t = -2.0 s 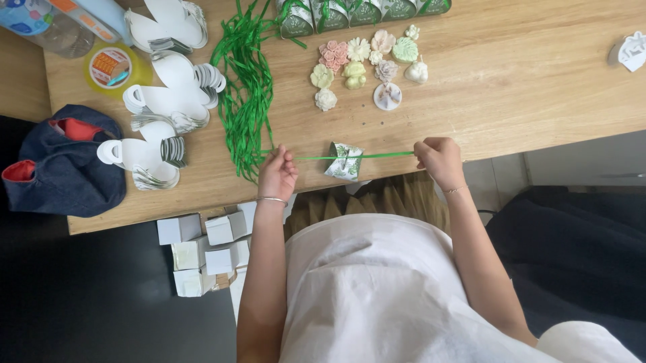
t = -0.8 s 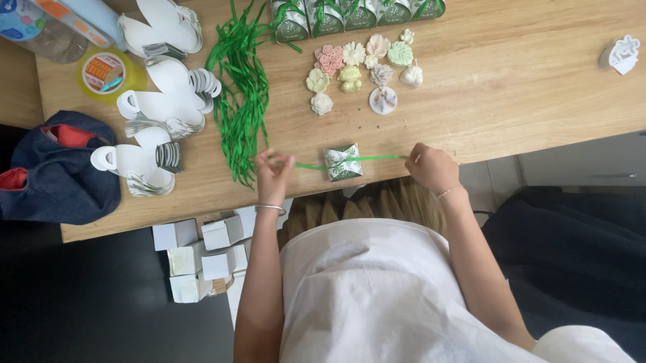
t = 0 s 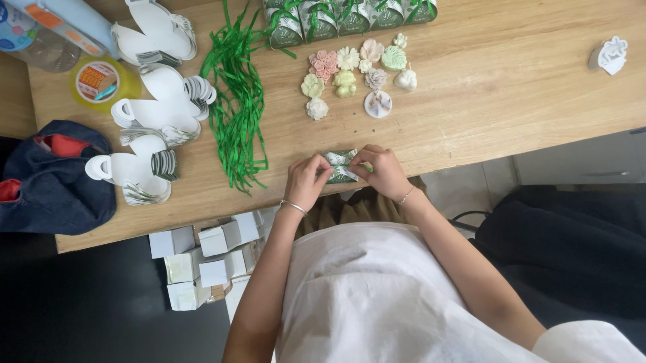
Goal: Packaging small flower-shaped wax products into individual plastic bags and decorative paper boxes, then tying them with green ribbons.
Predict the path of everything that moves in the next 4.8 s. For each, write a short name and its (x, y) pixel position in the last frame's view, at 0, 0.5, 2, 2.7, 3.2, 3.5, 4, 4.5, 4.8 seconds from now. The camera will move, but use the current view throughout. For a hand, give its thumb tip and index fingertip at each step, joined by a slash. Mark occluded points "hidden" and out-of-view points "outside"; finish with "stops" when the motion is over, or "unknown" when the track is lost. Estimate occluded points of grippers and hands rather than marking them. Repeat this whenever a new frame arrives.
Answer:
green ribbon: (341, 166) (346, 165) (344, 153) (344, 159) stops
left hand: (333, 169)/(324, 168) (330, 168)/(324, 166) (343, 157)/(336, 154) (349, 164)/(343, 147) (343, 160)/(338, 158) (344, 162)/(339, 161) (344, 162)/(341, 159) (343, 165)/(343, 160) (342, 162)/(335, 158)
right hand: (351, 170)/(354, 165) (363, 167)/(362, 169) (352, 157)/(355, 149) (352, 161)/(347, 156) (348, 161)/(347, 154) (348, 157)/(347, 156) stops

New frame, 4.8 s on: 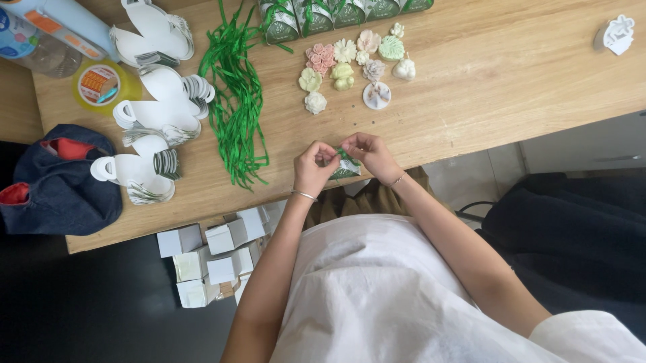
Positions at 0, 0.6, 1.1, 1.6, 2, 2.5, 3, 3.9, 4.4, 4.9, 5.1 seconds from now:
small green and white gift box: (345, 165) (344, 164) (343, 161) (343, 159) (342, 159) (341, 161) (341, 162) (357, 152) (310, 72) (286, 56) (286, 53)
green ribbon: (342, 153) (342, 154) (342, 156) (345, 154) (343, 156) (343, 156) (344, 158) (353, 148) (305, 62) (278, 46) (277, 47)
left hand: (338, 156)/(332, 152) (338, 155)/(329, 154) (353, 163)/(343, 166) (335, 162)/(336, 167) (324, 160)/(326, 166) (324, 155)/(321, 160) (317, 170)/(313, 162) (312, 186)/(309, 184) (314, 187)/(312, 185) (310, 181)/(308, 183) (309, 182)/(307, 183)
right hand: (346, 148)/(342, 147) (347, 151)/(345, 152) (348, 152)/(346, 153) (355, 150)/(355, 151) (362, 153)/(364, 153) (364, 153)/(367, 158) (373, 160)/(375, 158) (365, 153)/(363, 144) (318, 65)/(314, 53) (288, 48)/(288, 41) (294, 42)/(285, 38)

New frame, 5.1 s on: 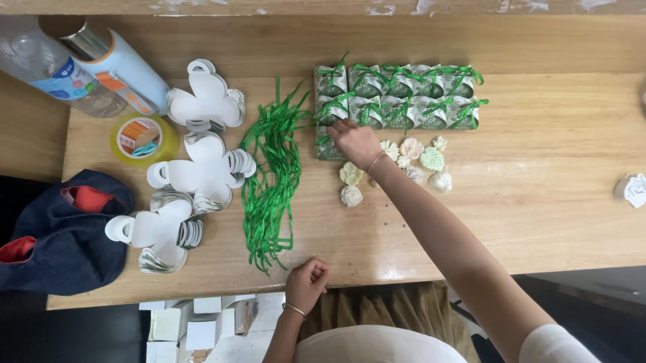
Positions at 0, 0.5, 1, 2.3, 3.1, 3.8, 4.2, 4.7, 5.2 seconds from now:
green ribbon: (324, 140) (328, 140) (338, 144) stops
small printed plastic bag: hidden hidden outside outside outside (432, 321) (422, 269) (409, 279) (400, 282)
left hand: (328, 271)/(325, 272) (328, 271)/(325, 271) (340, 251)/(339, 244) outside (640, 155)/outside (414, 314)/(424, 240) (407, 256)/(380, 202) (410, 271)/(403, 212) (409, 262)/(401, 216)
right hand: (340, 139)/(333, 133) (344, 149)/(338, 131) (453, 142)/(470, 116) outside outside (436, 310)/(450, 250) (436, 268)/(445, 244) (414, 263)/(418, 247) (421, 255)/(420, 248)

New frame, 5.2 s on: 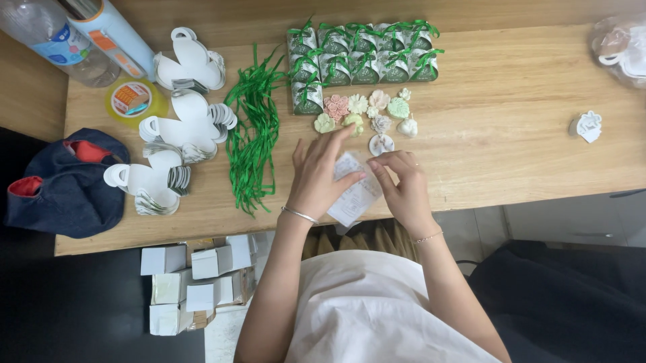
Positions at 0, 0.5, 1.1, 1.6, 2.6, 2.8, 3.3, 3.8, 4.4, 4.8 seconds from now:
small printed plastic bag: (352, 190) (379, 166) (353, 205) (361, 179) (325, 212) (309, 207) (298, 205) (301, 202) (303, 184) (305, 190)
white wax rose: (328, 145) (328, 145) (328, 145) (328, 145) (328, 145) (328, 145) (328, 145) (338, 150) (346, 131) (356, 134)
left hand: (362, 174)/(347, 122) (350, 154)/(345, 154) (342, 159)/(339, 163) (358, 166)/(353, 168) (326, 240)/(330, 188) (315, 233)/(308, 189) (311, 229)/(284, 177) (311, 228)/(291, 176) (316, 209)/(290, 156) (318, 216)/(293, 163)
right hand: (372, 167)/(372, 162) (352, 187)/(352, 166) (346, 196)/(354, 191) (350, 203)/(350, 197) (339, 239)/(328, 238) (337, 199)/(331, 198) (324, 153)/(337, 136) (334, 159)/(347, 144) (363, 124)/(346, 118) (377, 127)/(348, 120)

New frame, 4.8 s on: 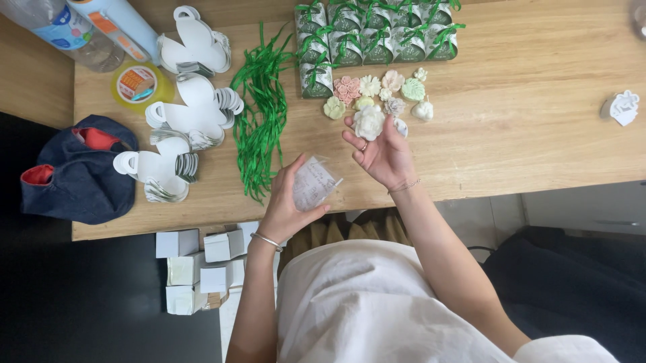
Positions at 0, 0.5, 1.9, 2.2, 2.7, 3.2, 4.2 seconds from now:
small printed plastic bag: (314, 183) (312, 178) (327, 162) (326, 163) (323, 156) (320, 151) (337, 144)
white wax rose: (368, 123) (367, 123) (335, 146) (331, 153) (314, 163) (324, 167) (334, 151)
left hand: (327, 209)/(301, 155) (328, 204)/(299, 149) (287, 148)/(299, 141) (319, 165)/(316, 150) (323, 165)/(318, 145) (318, 159)/(313, 140) (320, 148)/(319, 149)
right hand: (392, 115)/(360, 108) (385, 127)/(364, 112) (346, 147)/(341, 132) (348, 141)/(338, 139) (356, 156)/(330, 140) (358, 139)/(359, 137) (372, 146)/(371, 124)

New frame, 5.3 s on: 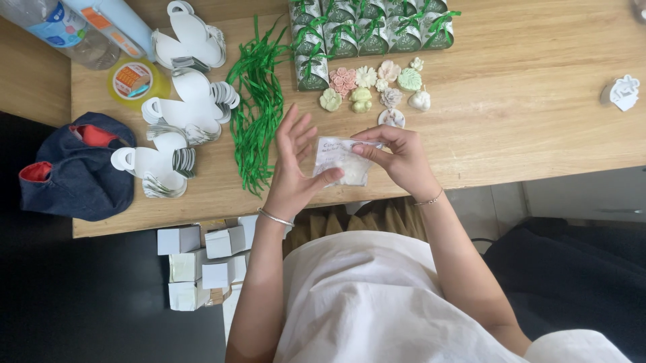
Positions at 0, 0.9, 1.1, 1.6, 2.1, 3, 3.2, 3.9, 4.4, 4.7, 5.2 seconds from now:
small printed plastic bag: (342, 161) (338, 153) (339, 151) (342, 160) (342, 161) (330, 171) (326, 171) (353, 149) (357, 147) (358, 146) (377, 136)
white wax rose: (349, 169) (346, 162) (346, 158) (350, 160) (348, 162) (340, 167) (336, 169) (356, 146) (360, 145) (366, 142) (385, 134)
flat white paper box blank: (190, 108) (190, 108) (190, 108) (190, 108) (190, 108) (190, 108) (190, 108) (190, 108) (194, 100) (188, 96) (318, 148)
left hand: (342, 166)/(292, 108) (352, 179)/(335, 134) (351, 178)/(334, 136) (355, 175)/(336, 140) (352, 176)/(340, 141) (341, 183)/(312, 152) (335, 183)/(305, 152) (252, 132)/(233, 121) (205, 131)/(202, 129) (202, 124)/(190, 121) (334, 187)/(330, 187)
right hand: (356, 151)/(356, 143) (367, 128)/(360, 137) (361, 133)/(352, 139) (363, 137)/(359, 140) (364, 137)/(364, 135) (345, 179)/(344, 115) (347, 176)/(345, 121) (368, 146)/(369, 125) (370, 144)/(372, 125) (376, 143)/(378, 126) (398, 135)/(399, 119)

